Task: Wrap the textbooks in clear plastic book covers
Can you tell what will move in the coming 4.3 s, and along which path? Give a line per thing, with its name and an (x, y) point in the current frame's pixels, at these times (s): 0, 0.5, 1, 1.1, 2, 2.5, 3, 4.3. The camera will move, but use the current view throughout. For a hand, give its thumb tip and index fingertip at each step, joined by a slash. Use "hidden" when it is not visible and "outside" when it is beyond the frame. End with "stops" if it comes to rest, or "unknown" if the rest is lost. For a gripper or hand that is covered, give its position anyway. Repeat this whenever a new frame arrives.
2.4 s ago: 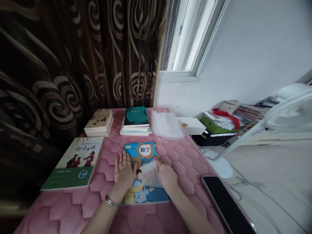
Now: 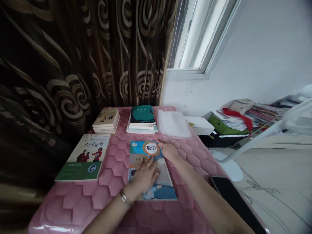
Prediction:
blue math textbook: (149, 168) (149, 168) (149, 168) (149, 168) (150, 166) (146, 147) (146, 166) (146, 166)
clear plastic book cover: (149, 166) (149, 166) (149, 166) (149, 166) (151, 165) (148, 146) (147, 165) (147, 165)
left hand: (159, 175)/(158, 163) (140, 155)/(138, 145) (149, 174)/(146, 161) (150, 175)/(146, 162) (150, 174)/(147, 161) (118, 136)/(129, 137) (124, 160)/(123, 148) (120, 186)/(125, 171)
right hand: (160, 145)/(157, 141) (156, 153)/(153, 147) (158, 154)/(157, 147) (162, 156)/(162, 150) (159, 163)/(157, 161) (156, 161)/(146, 154) (157, 184)/(148, 178) (180, 184)/(168, 183)

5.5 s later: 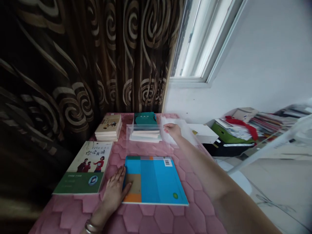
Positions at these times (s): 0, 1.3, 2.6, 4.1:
clear plastic book cover: (148, 138) (147, 142) (147, 142) (147, 145)
left hand: (128, 182)/(126, 169) (129, 192)/(133, 182) (131, 157)/(130, 160) (128, 145)/(130, 144)
right hand: (163, 125)/(164, 127) (181, 204)/(173, 194) (144, 170)/(139, 160) (136, 169)/(134, 160)

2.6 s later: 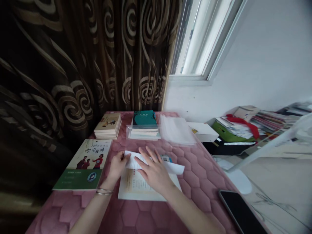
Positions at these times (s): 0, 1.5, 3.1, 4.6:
left hand: (129, 155)/(128, 158) (126, 143)/(128, 141) (130, 150)/(127, 144) (130, 149)/(126, 146)
right hand: (142, 167)/(136, 157) (134, 166)/(131, 157) (168, 147)/(172, 142) (172, 147)/(173, 153)

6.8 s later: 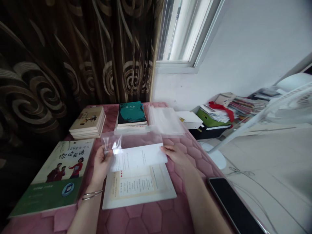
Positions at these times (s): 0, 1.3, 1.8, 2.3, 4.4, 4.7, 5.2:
right hand: (160, 147)/(161, 154) (159, 149)/(160, 153) (162, 148)/(162, 146) (162, 148)/(161, 145) (161, 148)/(162, 155) (160, 147)/(162, 155) (160, 147)/(160, 153)

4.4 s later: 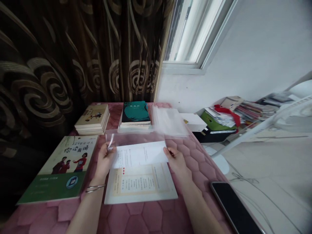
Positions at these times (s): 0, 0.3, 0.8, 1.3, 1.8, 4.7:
left hand: (117, 148)/(113, 144) (117, 148)/(114, 144) (116, 148)/(114, 145) (104, 145)/(105, 149) (112, 150)/(113, 156) (113, 153)/(112, 150)
right hand: (164, 148)/(164, 155) (164, 147)/(165, 155) (163, 147)/(163, 152) (165, 147)/(164, 153) (164, 148)/(164, 153) (164, 149)/(165, 148)

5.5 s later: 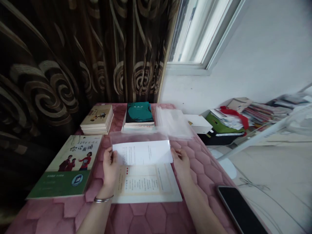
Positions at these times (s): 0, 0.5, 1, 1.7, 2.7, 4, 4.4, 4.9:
left hand: (117, 152)/(115, 149) (116, 152)/(115, 149) (117, 152)/(116, 150) (116, 152)/(115, 151) (117, 151)/(115, 151) (116, 151)/(115, 150) (116, 151)/(115, 150) (114, 152)/(111, 154)
right hand: (172, 149)/(173, 153) (170, 148)/(169, 154) (169, 149)/(169, 154) (168, 148)/(169, 153) (169, 151)/(172, 157) (168, 151)/(172, 159) (168, 154)/(171, 160) (168, 152)/(169, 156)

